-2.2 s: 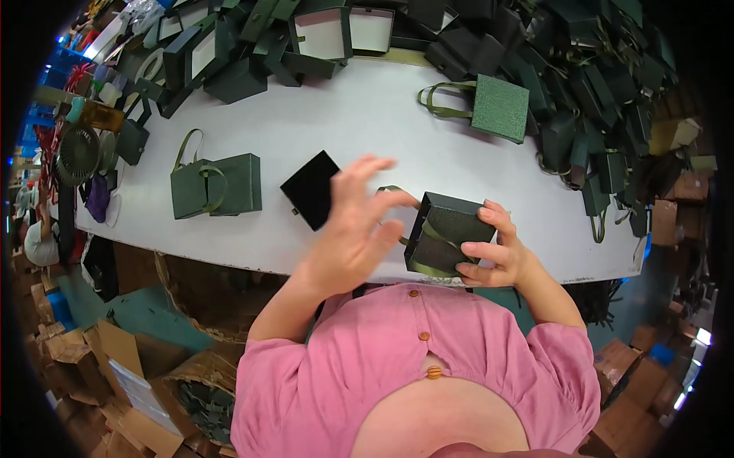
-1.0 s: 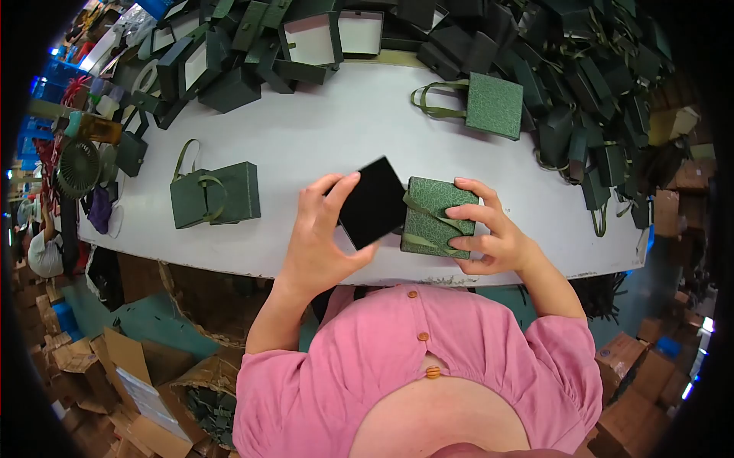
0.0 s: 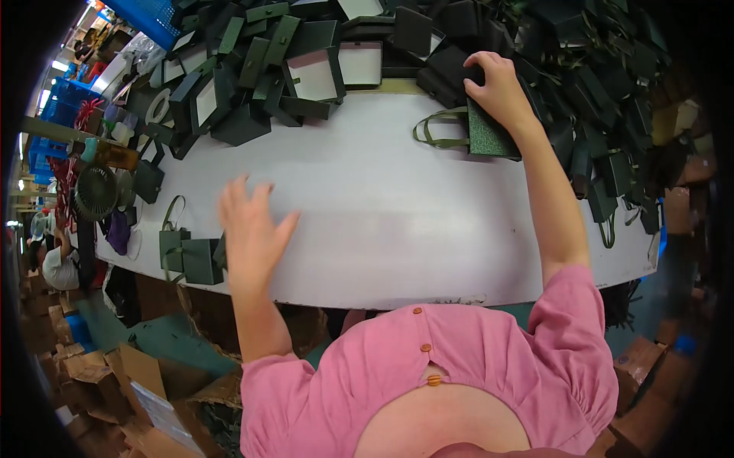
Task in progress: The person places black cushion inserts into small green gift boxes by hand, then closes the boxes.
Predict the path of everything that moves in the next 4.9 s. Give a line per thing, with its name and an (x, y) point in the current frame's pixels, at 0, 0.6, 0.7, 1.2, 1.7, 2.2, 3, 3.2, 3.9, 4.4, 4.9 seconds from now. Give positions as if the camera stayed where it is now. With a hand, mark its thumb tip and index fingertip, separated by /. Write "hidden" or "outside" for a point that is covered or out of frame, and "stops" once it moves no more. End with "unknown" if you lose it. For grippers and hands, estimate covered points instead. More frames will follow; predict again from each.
green box sleeve with ribbon handles: (493, 129) (493, 129) (493, 129) (493, 129) (493, 129) (495, 127) (460, 243) (464, 237) (474, 254) (480, 248) (457, 251)
black cushion insert: hidden (410, 223) (408, 223) (450, 225) (427, 261) (384, 247) (360, 241) (348, 239) (354, 239) (352, 237) (343, 230)
black cushion insert: hidden (391, 181) (374, 150) stops
green box tray with white lining: hidden (293, 161) (280, 145) (381, 259) (398, 268) (382, 249) (359, 243) (347, 241) (353, 241) (351, 239) (343, 231)
green box tray with white lining: hidden (333, 155) (334, 184) (299, 197) stops
green box tray with white lining: hidden (315, 127) (339, 148) (309, 155) stops
left hand: (291, 215)/(268, 176) (323, 185)/(309, 168) (302, 177)/(299, 169) (378, 297)/(371, 294) (404, 296)/(405, 237) (377, 280)/(382, 232) (366, 273)/(379, 249) (357, 267)/(344, 226) (353, 237)/(362, 226) (362, 257)/(354, 260) (351, 261)/(313, 213)
right hand: (469, 81)/(467, 61) (430, 244)/(435, 221) (423, 244)/(427, 216) (452, 260)/(450, 219) (445, 285)/(421, 264) (480, 152)/(468, 92) (446, 221)/(440, 207) (473, 256)/(463, 247) (471, 291)/(476, 288) (479, 280)/(481, 280) (467, 285)/(467, 278)

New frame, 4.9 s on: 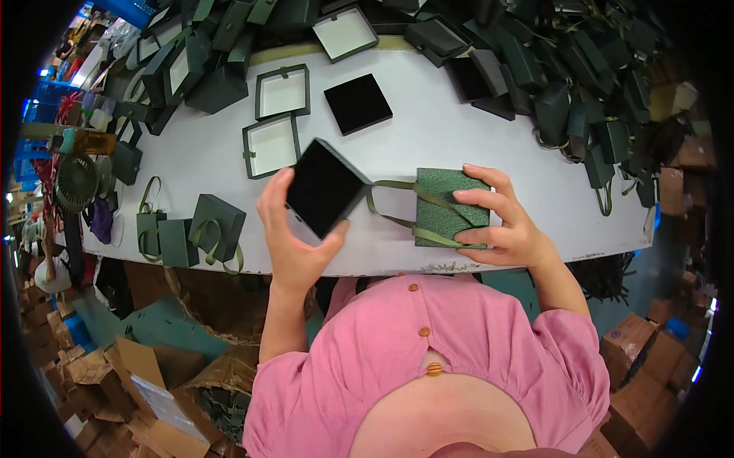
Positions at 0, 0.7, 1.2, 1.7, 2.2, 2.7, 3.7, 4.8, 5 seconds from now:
green box sleeve with ribbon handles: (452, 208) (434, 219) (274, 223) (235, 235) stops
black cushion insert: (326, 189) (364, 232) hidden hidden hidden hidden hidden hidden hidden
black cushion insert: (358, 104) (358, 104) (355, 104) (376, 133) (392, 192) (318, 190) (308, 181) (360, 219) (362, 225)
green box tray with white lining: (326, 190) (362, 235) hidden hidden hidden hidden hidden hidden hidden
green box tray with white lining: (271, 145) (271, 145) (271, 145) (317, 156) (401, 189) (322, 189) (299, 183) (349, 237) (354, 238)
green box sleeve with ribbon handles: hidden hidden hidden hidden hidden (515, 35) (404, 177) (433, 193) (405, 206)
left hand: (335, 224)/(291, 171) (380, 282)/(355, 184) (279, 256)/(270, 203) (311, 193)/(300, 157) (388, 223)/(380, 171) (327, 221)/(313, 168) (327, 211)/(292, 160) (365, 250)/(356, 178) (399, 255)/(341, 163)
right hand: (463, 246)/(464, 238) (450, 261)/(447, 248) (373, 128)/(353, 90) (391, 169)/(379, 126) (483, 112)/(484, 89) (530, 68)/(535, 35) (431, 198)/(418, 190) (456, 225)/(446, 219) (433, 232)/(431, 216)

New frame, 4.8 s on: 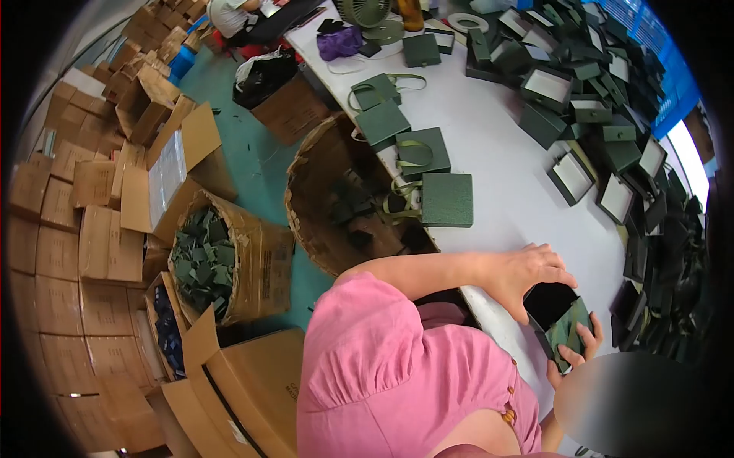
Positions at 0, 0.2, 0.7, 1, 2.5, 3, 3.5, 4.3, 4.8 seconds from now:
green gift box with ribbon handles: (383, 124) (383, 124) (383, 124) (362, 119) hidden hidden hidden hidden hidden
green box tray with white lining: (571, 177) (571, 177) (571, 177) (571, 177) (540, 242) (538, 267) (549, 290) (554, 279) (531, 226)
green box tray with white lining: (616, 199) (616, 199) (616, 199) (616, 199) (587, 225) (577, 240) (581, 218) stops
green box tray with white lining: hidden hidden hidden hidden (582, 191) (534, 168) stops
green box sleeve with ribbon handles: (569, 332) (566, 323) (538, 256) (482, 223) hidden hidden hidden hidden hidden
green box tray with white lining: hidden hidden hidden hidden hidden hidden (623, 249) (602, 211) (599, 240)
black cushion insert: hidden hidden hidden hidden hidden hidden hidden (607, 211) (605, 237)
left hand: (523, 318)/(575, 285) (534, 341)/(579, 270) (507, 186)/(502, 137) (424, 115)/(404, 94) (557, 209)/(570, 176) (520, 289)/(538, 251) (529, 312)/(554, 279) (532, 300)/(566, 252) (520, 254)/(531, 212)
right hand: (553, 360)/(561, 351) (551, 350)/(562, 342) (529, 287)/(541, 250) (479, 249)/(482, 208) (553, 226)/(559, 208) (574, 253)/(575, 237) (599, 250)/(606, 237) (619, 247)/(624, 227) (603, 281)/(610, 269)

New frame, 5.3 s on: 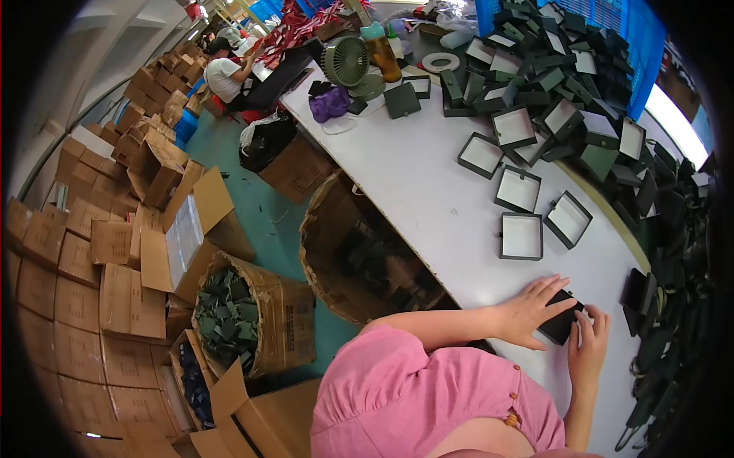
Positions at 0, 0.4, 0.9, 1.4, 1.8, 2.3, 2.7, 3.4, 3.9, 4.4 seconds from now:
green box tray with white lining: (559, 318) (556, 326) (553, 329) (559, 326) (553, 323) (556, 320) (541, 305) (532, 308) (512, 296) (524, 323)
black cushion insert: (559, 316) (556, 324) (553, 328) (551, 338) (556, 322) (559, 319) (543, 305) (533, 306) (512, 295) (524, 322)
green box sleeve with ribbon handles: hidden hidden hidden hidden hidden hidden (654, 344) (563, 341) (553, 332) (558, 328)
left hand: (543, 341)/(572, 300) (538, 338)/(570, 301) (534, 339)/(571, 299) (535, 339)/(574, 295) (530, 340)/(562, 293) (532, 339)/(568, 301) (517, 329)/(541, 288) (515, 327)/(540, 308) (497, 321)/(522, 294) (506, 343)/(532, 319)
right hand: (575, 330)/(580, 315) (573, 319)/(578, 308) (574, 320)/(577, 315) (569, 349)/(572, 343) (550, 359)/(552, 343) (558, 349)/(562, 339) (635, 356)/(667, 337) (571, 369)/(573, 357) (573, 322)/(580, 319) (561, 293)/(559, 278)

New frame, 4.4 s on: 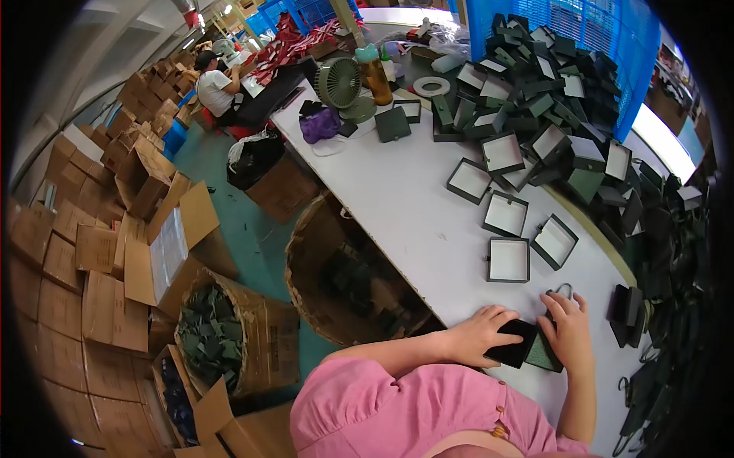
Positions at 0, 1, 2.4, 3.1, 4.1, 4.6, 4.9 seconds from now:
green box tray with white lining: (508, 260) (508, 260) (508, 260) (508, 260) (509, 273) (515, 313) (534, 327)
green box tray with white lining: (512, 343) (510, 315) (516, 338) hidden hidden hidden hidden
black cushion insert: (512, 342) (510, 314) (516, 337) hidden hidden hidden hidden
green box sleeve with ribbon handles: (546, 347) (558, 346) (548, 353) (517, 344) (427, 241) stops
black cushion insert: hidden hidden hidden hidden (602, 286) (550, 323) (536, 326)
black cushion insert: (618, 304) (618, 304) hidden hidden (587, 285) (599, 293) (599, 293)
left hand: (495, 363)/(520, 340) (495, 336)/(518, 308) (498, 357)/(537, 325) (513, 376)/(547, 324) (503, 295)/(505, 264) (490, 336)/(517, 296) (514, 346)/(541, 296)
right hand: (548, 313)/(546, 300) (555, 364)/(563, 349) (528, 376)/(576, 335) (502, 366)/(540, 324) (597, 303)/(608, 288) (575, 319)/(570, 312) (553, 316)/(557, 309)

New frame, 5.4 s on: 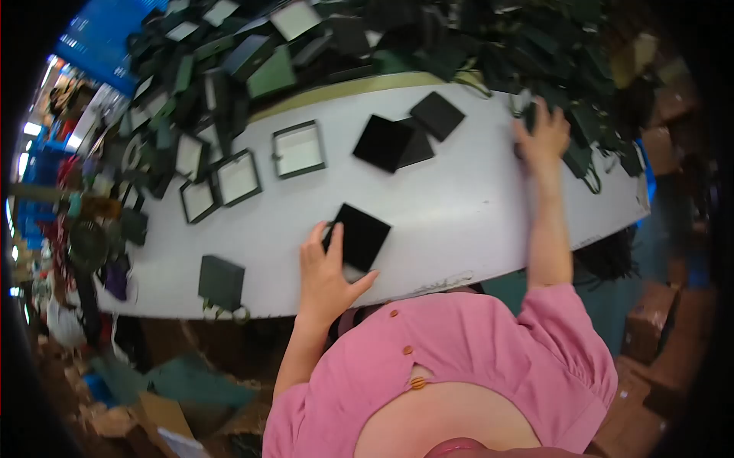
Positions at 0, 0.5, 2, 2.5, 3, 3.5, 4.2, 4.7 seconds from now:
green box tray with white lining: (357, 238) (357, 247) (344, 229) (355, 233) hidden hidden hidden hidden
green box tray with white lining: (298, 149) (298, 149) (298, 149) (298, 149) (298, 149) (298, 149) (356, 222) (359, 216)
black cushion insert: (358, 237) (359, 245) (345, 227) (356, 231) hidden hidden hidden hidden
black cushion insert: (382, 143) (382, 143) (382, 143) (382, 143) (382, 143) (353, 145) (361, 217) (360, 212)
green box sleeve with ribbon handles: (536, 117) (424, 211) (440, 223) (420, 235) (355, 252) (237, 239) stops
left hand: (371, 272)/(338, 226) (366, 275)/(340, 245) (360, 254)/(321, 212) (372, 265)/(337, 211) (369, 281)/(331, 222) (295, 184)/(279, 138) (363, 250)/(376, 223) (359, 237)/(362, 213)
right hand: (515, 122)/(538, 97) (441, 257)/(446, 198) (438, 253)/(424, 236) (434, 264)/(419, 248) (372, 262)/(349, 239) (368, 172)/(360, 142) (394, 229)/(364, 201) (461, 121)/(466, 116)

